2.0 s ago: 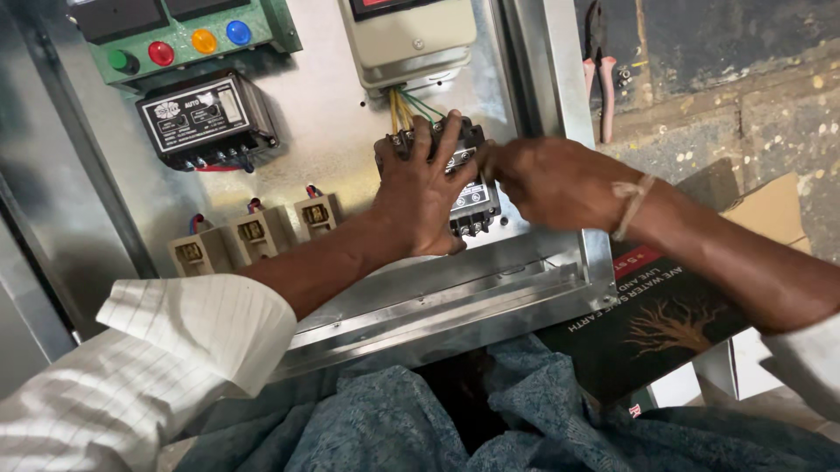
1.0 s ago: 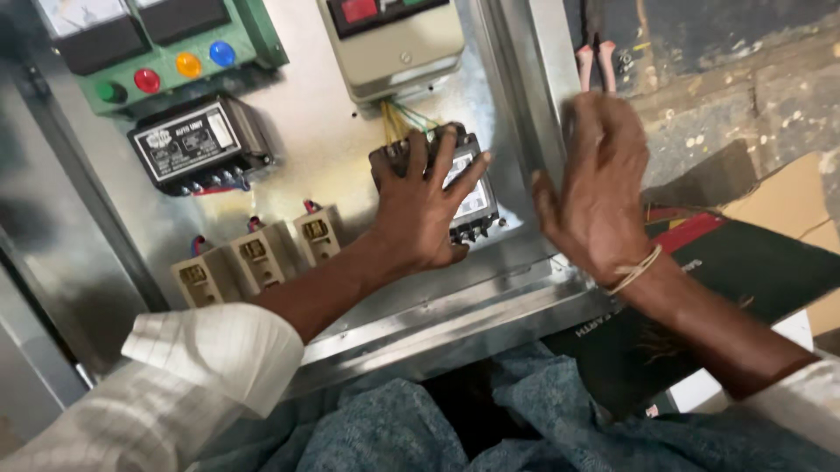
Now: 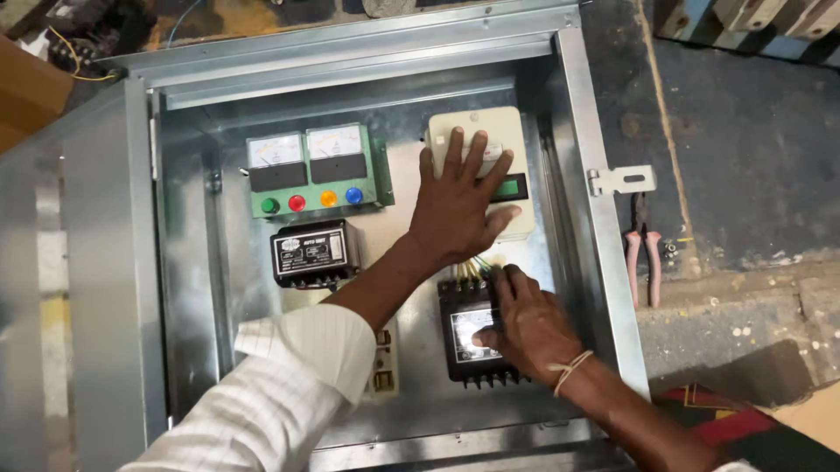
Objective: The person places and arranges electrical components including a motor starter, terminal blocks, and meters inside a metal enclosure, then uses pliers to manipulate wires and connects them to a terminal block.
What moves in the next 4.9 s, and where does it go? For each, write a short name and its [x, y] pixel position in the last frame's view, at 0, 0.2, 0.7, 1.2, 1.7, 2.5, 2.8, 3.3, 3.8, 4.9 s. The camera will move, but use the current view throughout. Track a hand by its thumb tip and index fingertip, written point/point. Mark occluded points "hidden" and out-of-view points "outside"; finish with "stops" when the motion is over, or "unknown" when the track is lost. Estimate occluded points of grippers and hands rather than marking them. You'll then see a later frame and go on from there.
bunch of small steel nuts: [669, 249] [669, 249] [669, 249] [669, 249] hidden hidden hidden [486, 331] [485, 328] hidden
left hand: [509, 211]/[508, 155] [513, 207]/[510, 154] [515, 205]/[503, 150] [511, 198]/[501, 149] [509, 200]/[499, 150] [500, 218]/[520, 241] [472, 263]/[491, 273] [480, 333]/[493, 329] [477, 333]/[493, 329] [494, 300]/[507, 309]
right hand: [478, 331]/[504, 262] [478, 336]/[498, 264] [628, 208]/[632, 218] [664, 246]/[678, 231] [656, 229]/[664, 235] [513, 259]/[506, 241] [495, 294]/[491, 282] [540, 369]/[547, 364] [532, 362]/[542, 357] [544, 366]/[552, 364]

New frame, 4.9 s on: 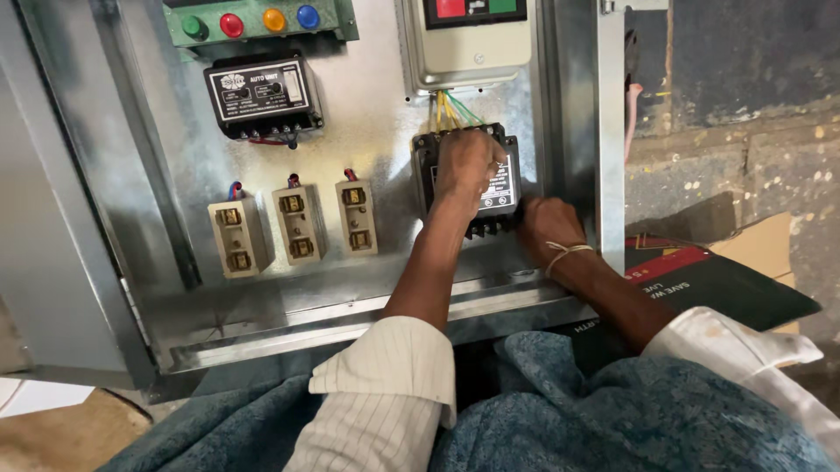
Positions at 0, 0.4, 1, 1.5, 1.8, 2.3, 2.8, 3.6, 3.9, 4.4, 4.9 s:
left hand: [483, 146]/[498, 157] [489, 150]/[500, 159] [488, 151]/[499, 158] [493, 152]/[501, 158] [491, 151]/[500, 159] [491, 152]/[501, 158] [491, 153]/[500, 159] [492, 156]/[500, 163] [500, 163]/[508, 170] stops
right hand: [524, 221]/[532, 220] [523, 222]/[534, 222] [526, 220]/[533, 223] [523, 229]/[531, 217] [522, 237]/[536, 241] [528, 252]/[537, 248] [523, 246]/[535, 242] [529, 231]/[536, 223] [520, 230]/[528, 227] [523, 237]/[532, 239] [521, 235]/[530, 236]

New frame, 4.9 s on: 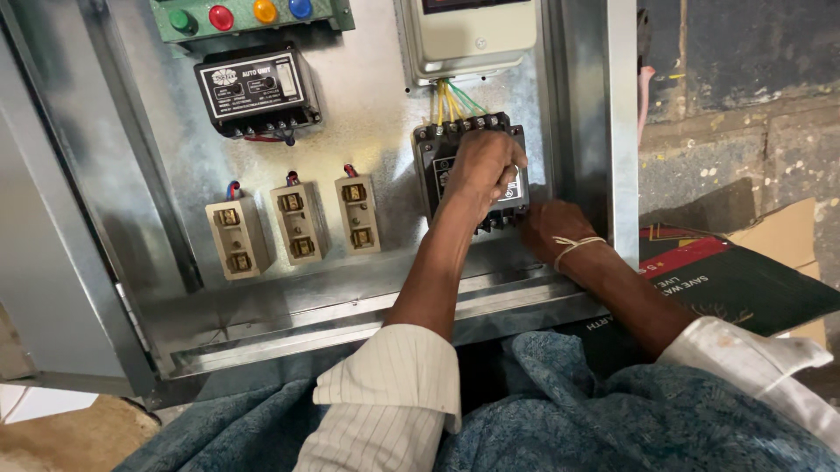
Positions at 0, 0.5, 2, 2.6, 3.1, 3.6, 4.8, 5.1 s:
left hand: [507, 152]/[520, 161] [511, 151]/[521, 162] [520, 157]/[527, 170] [520, 159]/[528, 170] [523, 159]/[529, 170] [526, 161]/[531, 169] [527, 160]/[536, 169] [509, 144]/[524, 160]

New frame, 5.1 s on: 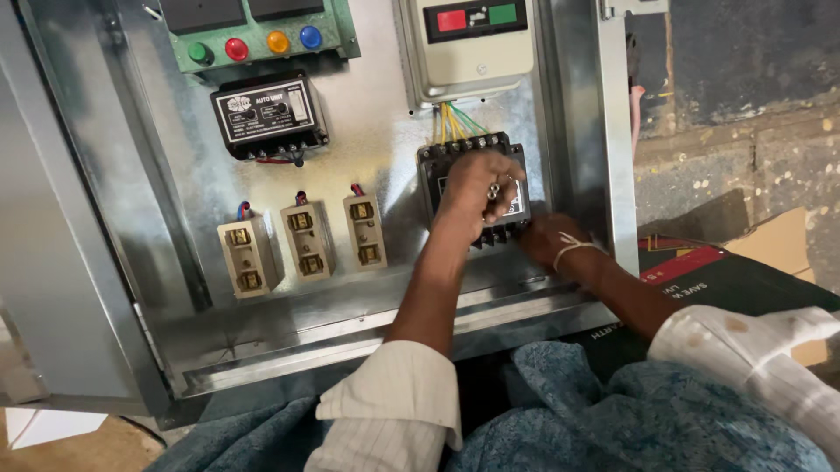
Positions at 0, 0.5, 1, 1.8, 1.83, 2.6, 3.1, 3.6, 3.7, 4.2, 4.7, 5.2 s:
bunch of small steel nuts: [493, 191] [493, 188] [489, 170] hidden hidden hidden hidden hidden hidden hidden hidden hidden
left hand: [499, 163]/[514, 177] [486, 141]/[518, 164] [484, 148]/[516, 147] [466, 32]/[479, 75] [471, 9]/[481, 67] outside outside outside outside outside outside outside
right hand: [524, 237]/[535, 247] [522, 235]/[529, 240] [516, 204]/[523, 190] [518, 35]/[521, 39] [522, 24]/[526, 27] outside outside outside outside outside outside outside

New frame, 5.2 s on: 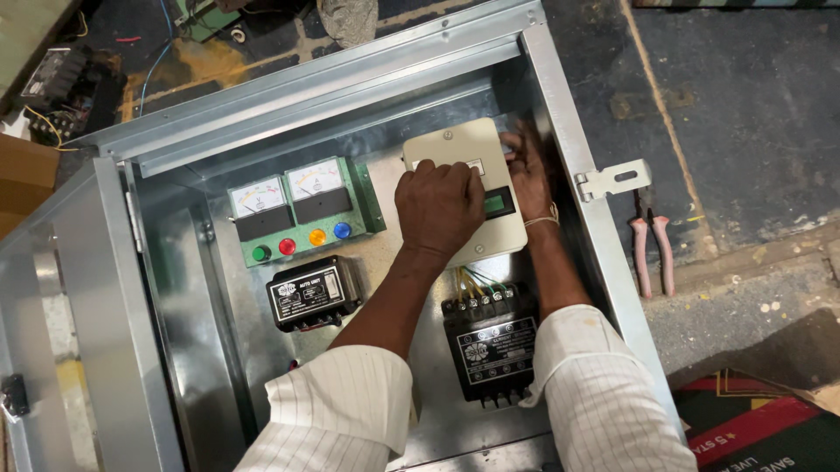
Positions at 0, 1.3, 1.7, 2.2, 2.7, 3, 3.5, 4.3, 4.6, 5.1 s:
right hand: [512, 158]/[516, 127] [510, 162]/[513, 128] [509, 158]/[504, 138] [513, 161]/[513, 132] [513, 155]/[507, 128] [508, 162]/[512, 126] [501, 152]/[496, 128] [495, 158]/[496, 141] stops

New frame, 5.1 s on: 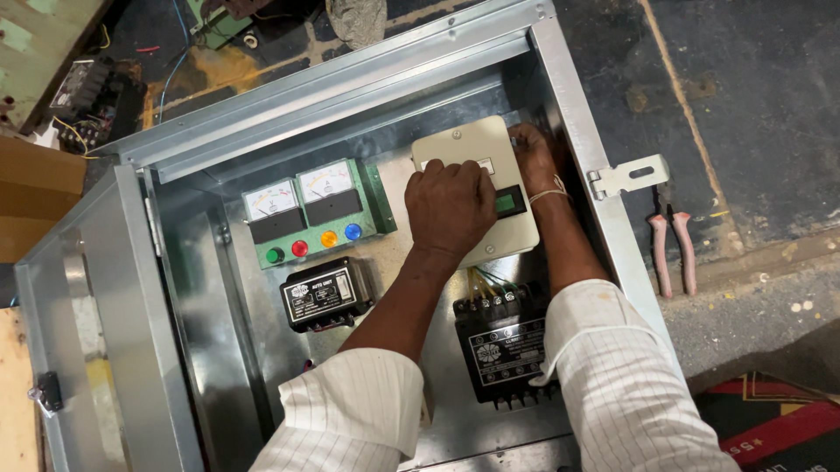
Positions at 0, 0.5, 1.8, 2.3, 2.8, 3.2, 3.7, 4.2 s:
left hand: [482, 174]/[474, 189] [481, 174]/[473, 189] [481, 175]/[472, 190] [480, 176]/[472, 191] [480, 177]/[472, 192] [481, 178]/[473, 192] [487, 178]/[477, 193] [483, 168]/[461, 177]
right hand: [504, 149]/[505, 135] [522, 128]/[517, 135] [521, 125]/[514, 135] [511, 133]/[510, 134] [510, 141]/[509, 139] [505, 146]/[505, 136] [512, 135]/[513, 129] [483, 196]/[495, 165]

